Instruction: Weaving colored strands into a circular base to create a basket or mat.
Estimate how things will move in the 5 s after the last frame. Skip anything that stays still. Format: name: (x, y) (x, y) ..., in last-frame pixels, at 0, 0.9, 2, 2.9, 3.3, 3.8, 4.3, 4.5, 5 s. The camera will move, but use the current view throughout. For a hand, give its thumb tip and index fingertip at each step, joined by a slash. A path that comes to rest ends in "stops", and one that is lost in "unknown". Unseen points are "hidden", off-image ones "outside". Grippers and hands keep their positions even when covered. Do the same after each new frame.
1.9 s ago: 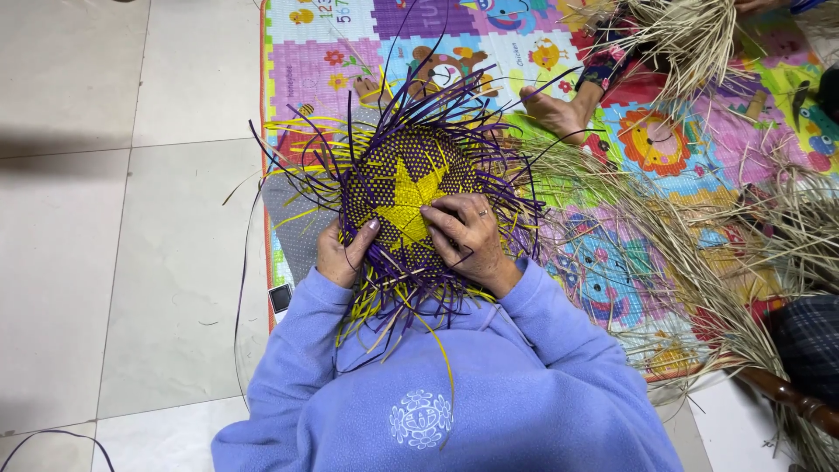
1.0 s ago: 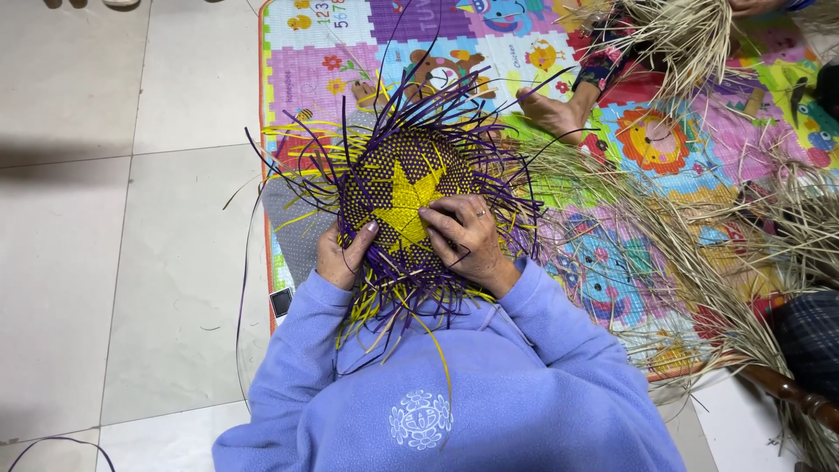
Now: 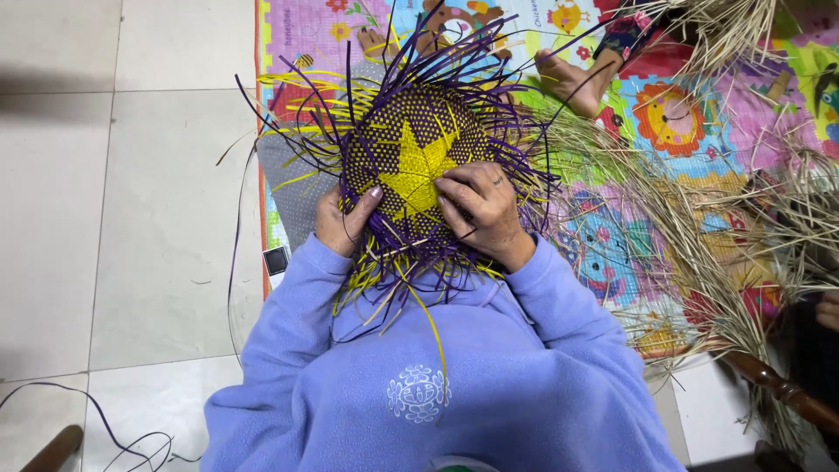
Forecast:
purple and yellow woven star base with loose radiating strands: (419, 168) (420, 164) (422, 160) (424, 162) (424, 163) (422, 161) (425, 163) (426, 161) (397, 165)
left hand: (382, 187)/(370, 197) (379, 190)/(367, 194) (385, 186)/(373, 192) (389, 191)/(378, 196) (389, 188)/(377, 196) (391, 189)/(381, 194) (391, 188)/(381, 190) (393, 190)/(382, 191) (377, 188)/(366, 178)
right hand: (439, 193)/(434, 182) (423, 184)/(416, 170) (414, 178)/(403, 166) (406, 175)/(395, 167) (402, 176)/(390, 169) (396, 174)/(380, 168) (393, 175)/(374, 168) (391, 174)/(371, 168) (367, 203)/(343, 193)

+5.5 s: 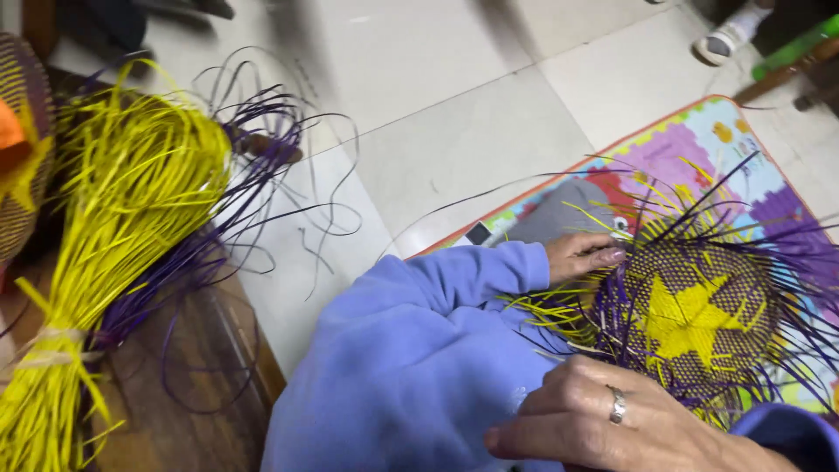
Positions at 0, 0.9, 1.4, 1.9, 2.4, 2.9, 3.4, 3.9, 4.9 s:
purple and yellow woven star base with loose radiating strands: (687, 319) (673, 296) (672, 300) (677, 302) (701, 364) (702, 298) (679, 249) (661, 211) (661, 211)
woven star basket with finished purple rim: (16, 147) (16, 147) outside outside hidden (585, 20) (722, 298) (768, 357) (701, 328)
left hand: (613, 257)/(619, 256) outside outside outside (17, 149)/(95, 71) (610, 142)/(608, 174) (633, 222)/(652, 193) (694, 281)/(743, 266) (674, 282)/(696, 223)
right hand: (553, 460)/(497, 432) (700, 249)/(690, 202) (710, 267)/(706, 239) (699, 280)/(688, 250) (735, 332)/(731, 298) (741, 349)/(753, 326) outside/(791, 355) (790, 433)/outside (727, 411)/(779, 407)

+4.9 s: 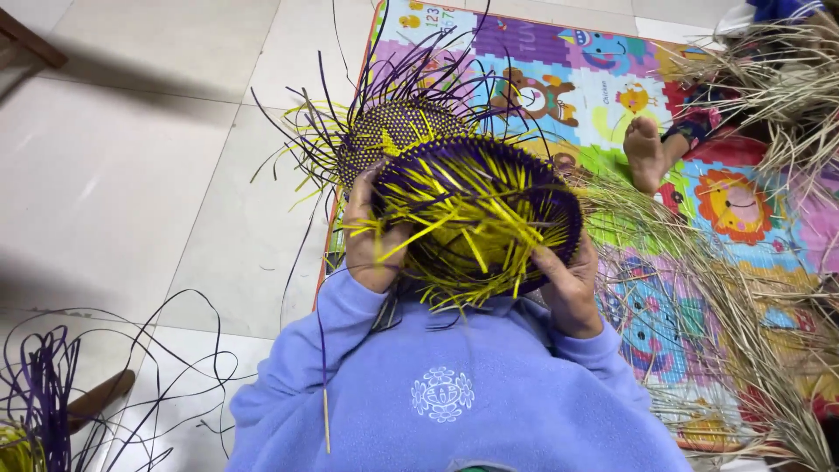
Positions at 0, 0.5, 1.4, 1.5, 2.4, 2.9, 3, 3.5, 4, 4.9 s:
woven star basket with finished purple rim: (475, 216) (476, 207) (462, 198) (453, 201) (479, 224) (497, 217) (494, 214) (485, 209) (498, 228) (525, 226)
left hand: (423, 210)/(391, 159) (377, 203)/(366, 174) (459, 238)/(435, 183) (442, 219)/(418, 168) (431, 153)/(386, 77) (443, 188)/(464, 194) (451, 222)/(463, 226) (437, 203)/(414, 191) (456, 232)/(454, 147) (452, 190)/(449, 162)
right hand: (534, 255)/(551, 224) (556, 215)/(565, 185) (521, 216)/(532, 182) (508, 221)/(514, 191) (545, 231)/(552, 190) (573, 215)/(574, 183) (565, 213)/(568, 183) (553, 235)/(566, 206) (564, 244)/(576, 217) (602, 218)/(615, 172)

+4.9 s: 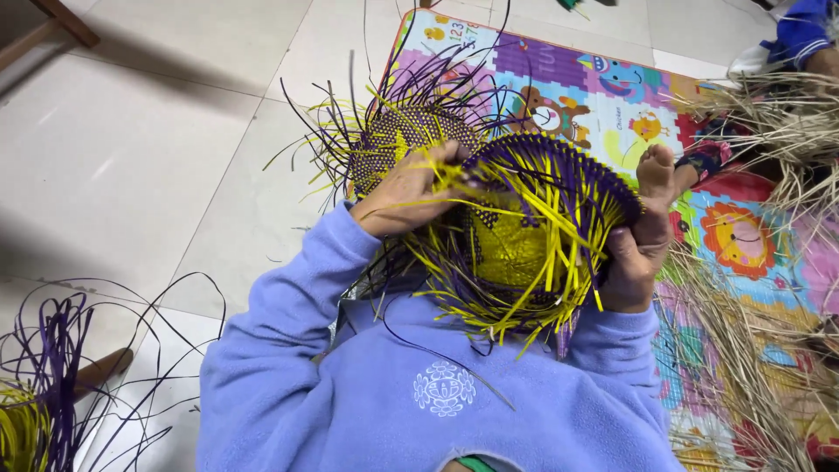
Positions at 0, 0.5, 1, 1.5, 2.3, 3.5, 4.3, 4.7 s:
woven star basket with finished purple rim: (537, 233) (503, 219) (512, 222) (528, 220) (511, 206) (515, 214) stops
left hand: (470, 194)/(468, 168) (421, 193)/(435, 200) (442, 220)/(449, 212) (440, 222)/(442, 208) (426, 217)/(435, 209) (431, 226)/(440, 209) (430, 227)/(441, 212) (441, 235)/(447, 212)
right hand: (614, 229)/(628, 186) (583, 192)/(583, 170) (581, 186)/(586, 166) (471, 284)/(457, 279) (519, 276)/(533, 240) (500, 287)/(516, 233) (495, 283)/(509, 234) (493, 277)/(507, 237)

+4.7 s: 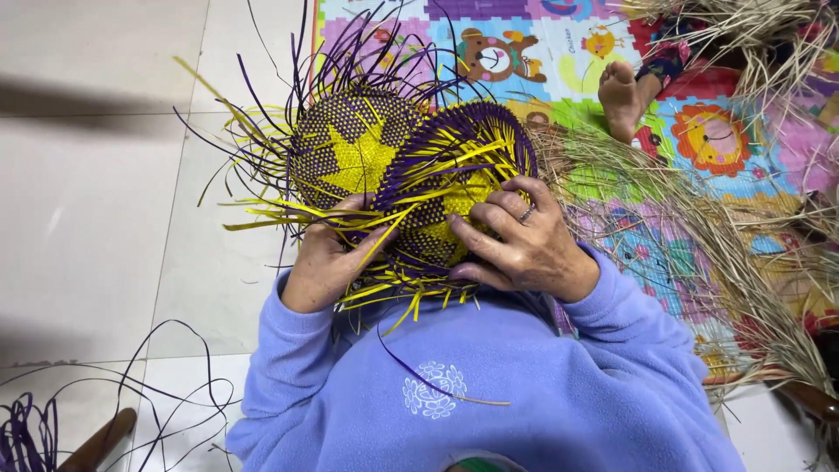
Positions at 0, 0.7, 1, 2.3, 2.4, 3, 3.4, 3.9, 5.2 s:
woven star basket with finished purple rim: (454, 194) (462, 196) (462, 194) (462, 192) (460, 190) (458, 191) (450, 186) (439, 185) (438, 187)
left hand: (385, 233)/(387, 207) (379, 230)/(380, 201) (382, 230)/(380, 201) (381, 219)/(382, 192) (381, 219)/(380, 192) (375, 218)/(377, 188) (368, 214)/(369, 185) (372, 212)/(378, 183) (365, 202)/(375, 227)
right hand: (447, 270)/(453, 222) (485, 255)/(485, 225) (487, 252)/(487, 226) (470, 244)/(470, 221) (470, 244)/(469, 219) (452, 243)/(450, 218) (443, 241)/(441, 212) (432, 241)/(432, 211) (420, 242)/(411, 216)

